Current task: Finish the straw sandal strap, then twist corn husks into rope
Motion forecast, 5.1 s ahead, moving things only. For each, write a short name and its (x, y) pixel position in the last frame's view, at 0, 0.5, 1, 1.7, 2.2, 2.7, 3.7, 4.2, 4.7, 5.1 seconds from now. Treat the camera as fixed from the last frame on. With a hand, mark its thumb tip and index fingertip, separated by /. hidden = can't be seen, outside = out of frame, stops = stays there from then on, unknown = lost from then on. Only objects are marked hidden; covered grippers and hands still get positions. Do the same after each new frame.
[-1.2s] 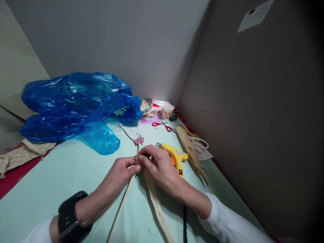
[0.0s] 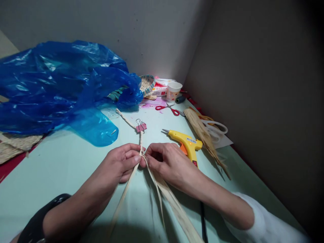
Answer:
left hand: (144, 155)/(144, 152) (145, 155)/(141, 158) (144, 156)/(142, 166) (144, 156)/(140, 162) (144, 159)/(143, 166) (142, 161)/(140, 168) (137, 199)/(150, 181) (149, 163)/(142, 158) (147, 156)/(145, 163) (147, 157)/(142, 164)
right hand: (148, 159)/(151, 167) (142, 160)/(148, 170) (146, 163)/(147, 167) (147, 167)/(142, 170) (149, 160)/(147, 168) (148, 160)/(147, 167) (144, 160)/(141, 167) (146, 157)/(144, 163) (150, 156)/(149, 164) (151, 159)/(147, 149)

